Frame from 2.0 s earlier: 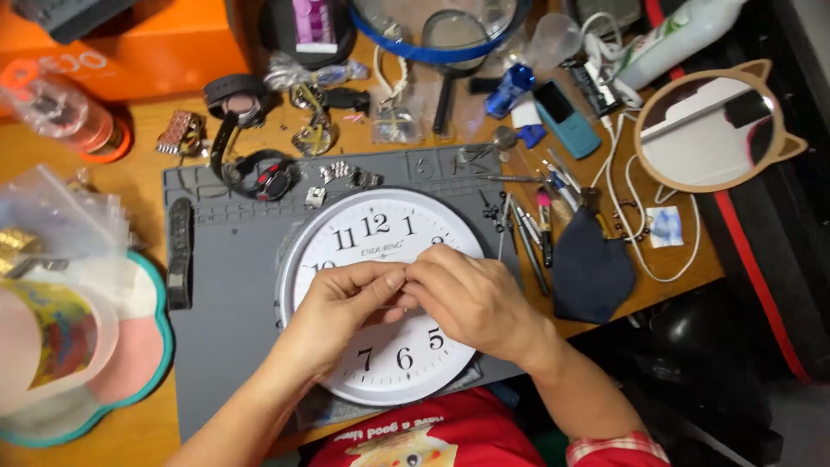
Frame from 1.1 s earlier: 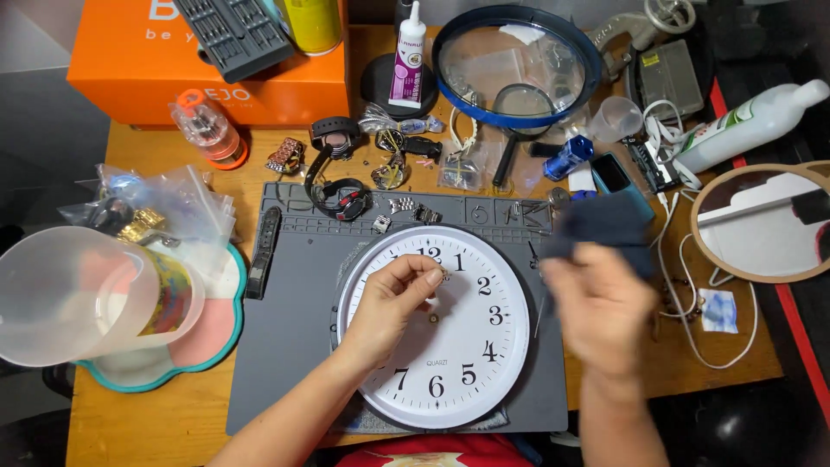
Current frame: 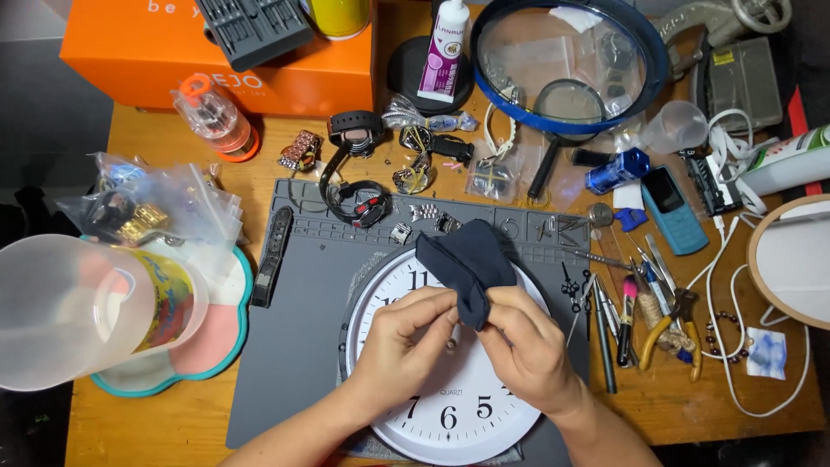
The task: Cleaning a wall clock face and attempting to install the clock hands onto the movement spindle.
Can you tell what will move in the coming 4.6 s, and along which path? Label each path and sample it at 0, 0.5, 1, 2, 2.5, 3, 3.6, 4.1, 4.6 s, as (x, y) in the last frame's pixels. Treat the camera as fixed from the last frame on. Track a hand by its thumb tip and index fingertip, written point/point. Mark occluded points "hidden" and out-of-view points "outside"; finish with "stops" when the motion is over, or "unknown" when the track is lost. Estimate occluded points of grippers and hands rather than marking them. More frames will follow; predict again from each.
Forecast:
dark navy cleaning cloth: (467, 263) (463, 274) outside (728, 316) stops
small metal spindle nut: hidden hidden (445, 313) (472, 341) (458, 342) stops
left hand: (454, 314)/(472, 305) (467, 322)/(472, 321) (441, 308)/(445, 310) (465, 339)/(465, 340) (383, 258)/(374, 238) (397, 270)/(389, 249) stops
right hand: (481, 320)/(478, 309) (488, 313)/(478, 303) (821, 323)/outside (477, 341)/(471, 333) (463, 340)/(458, 337) (458, 340)/(454, 338) (461, 341)/(454, 342) (459, 342)/(453, 339) (490, 339)/(458, 340)

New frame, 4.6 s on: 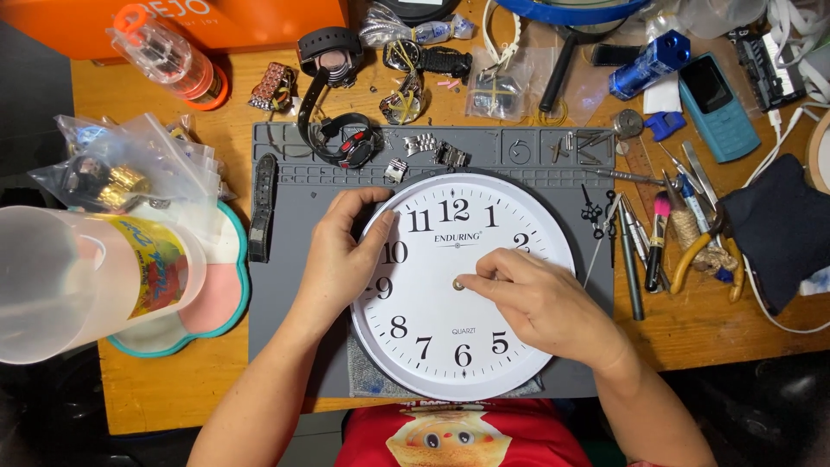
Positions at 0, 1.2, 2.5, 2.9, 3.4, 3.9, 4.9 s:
right hand: (497, 281)/(463, 285) (503, 280)/(470, 297) (459, 281)/(463, 285) (456, 282)/(456, 284) (446, 288)/(468, 282) (455, 290)/(457, 277) (468, 282)/(451, 284)

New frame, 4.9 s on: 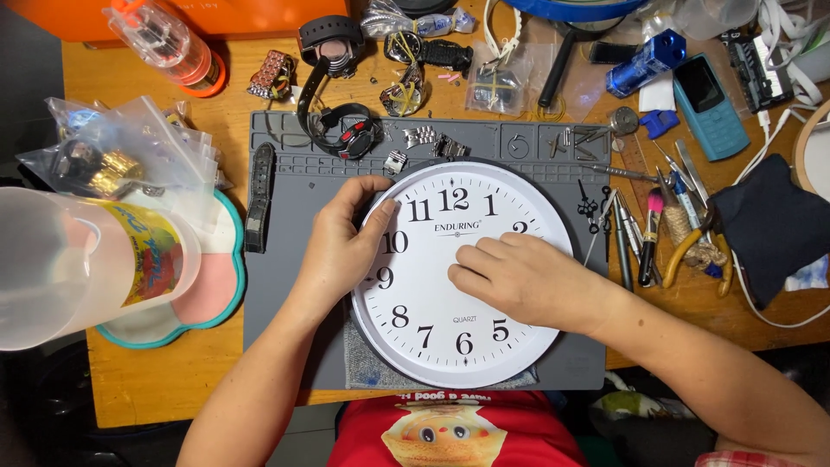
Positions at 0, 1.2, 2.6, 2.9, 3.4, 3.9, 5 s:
white round wall clock: (460, 274) (460, 274) (460, 274) (460, 274) (461, 274) (462, 264) (464, 247)
small metal spindle nut: hidden (456, 273) (457, 273) (459, 273) (457, 273) hidden (465, 246)
left hand: (388, 203)/(388, 186) (389, 204)/(389, 187) (388, 207)/(390, 187) (390, 207)/(390, 187) (388, 206)/(390, 188) (383, 199)/(385, 182) (258, 354)/(245, 371)
right hand: (475, 270)/(457, 273) (468, 271)/(464, 275) (462, 270)/(466, 273) (467, 278)/(467, 276) (468, 274)/(460, 275) (474, 260)/(463, 269) (598, 356)/(623, 335)

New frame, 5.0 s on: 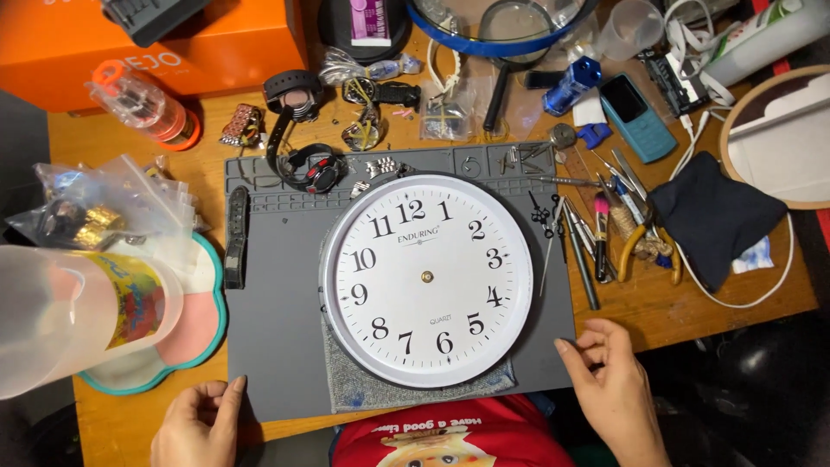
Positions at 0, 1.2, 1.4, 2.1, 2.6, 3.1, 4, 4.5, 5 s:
black ornate clock hands: (543, 217) (543, 217) (543, 217) (543, 217) (543, 217) (543, 217) (538, 165) (532, 179) (542, 158)
right hand: (563, 348)/(586, 326) (573, 311)/(581, 296) (573, 308)/(581, 294) (598, 244)/(598, 233) (567, 181)/(559, 187) (559, 175)/(556, 181) (525, 171)/(532, 161) (528, 157)/(526, 167) (551, 139)/(554, 143)

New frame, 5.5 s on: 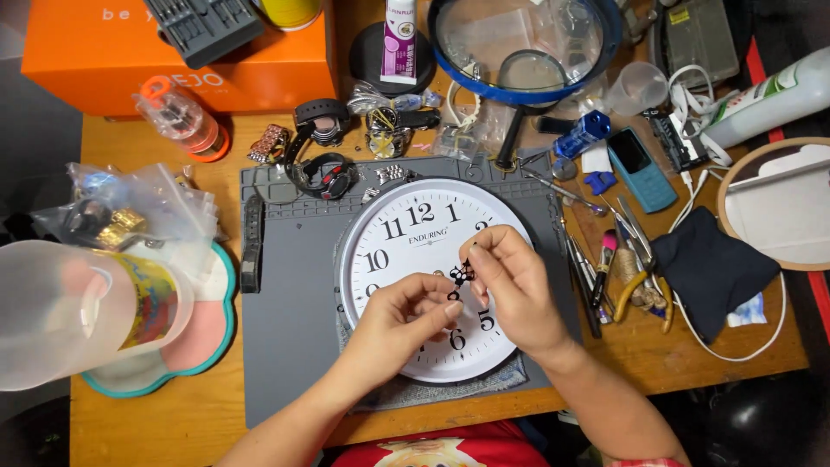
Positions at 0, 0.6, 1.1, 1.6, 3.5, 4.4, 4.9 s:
dark navy cleaning cloth: (711, 269) (717, 253) (725, 255) (520, 312) (539, 231) (461, 282) (478, 265)
black ornate clock hands: (462, 274) (435, 261) (428, 253) (448, 302) (425, 250) hidden hidden
left hand: (452, 309)/(455, 292) (426, 289)/(434, 292) (425, 286)/(426, 284) (440, 328)/(442, 325) (425, 282)/(432, 284) (449, 313)/(438, 320) (436, 305)/(437, 310)
right hand: (474, 251)/(468, 256) (653, 253)/(680, 246) (697, 265)/(695, 272) (607, 253)/(560, 245) (536, 221)/(505, 187) (459, 289)/(457, 278) (469, 279)/(467, 264)

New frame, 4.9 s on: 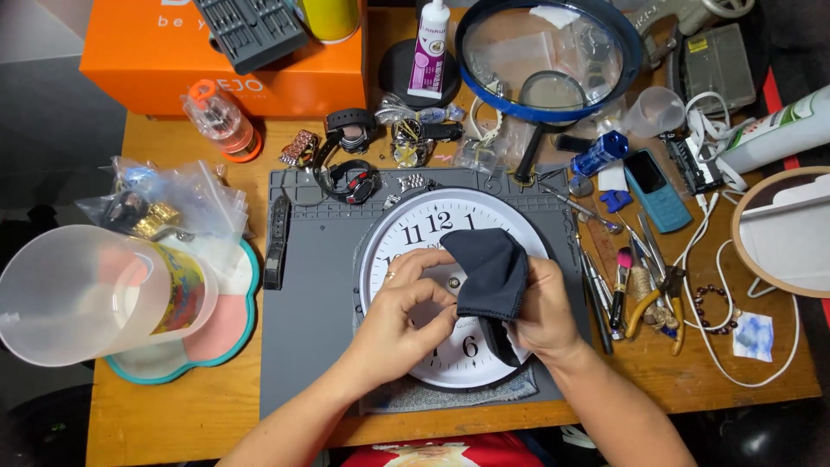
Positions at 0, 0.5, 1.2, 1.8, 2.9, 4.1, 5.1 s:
dark navy cleaning cloth: (490, 275) (509, 257) (470, 304) (464, 288) (475, 266) (471, 298) (479, 314)
black ornate clock hands: hidden (456, 267) (425, 257) hidden (449, 274) (432, 289) (476, 289)
left hand: (449, 310)/(450, 315) (431, 287)/(436, 289) (431, 273)/(434, 276) (449, 314)/(438, 326) (447, 295)/(453, 291) (411, 283)/(412, 291) (459, 313)/(462, 320)
right hand: (483, 287)/(481, 273) (499, 262)/(500, 254) (447, 319)/(458, 311) (463, 316)/(458, 268) (466, 294)/(457, 249) (468, 303)/(466, 298) (488, 331)/(471, 275)

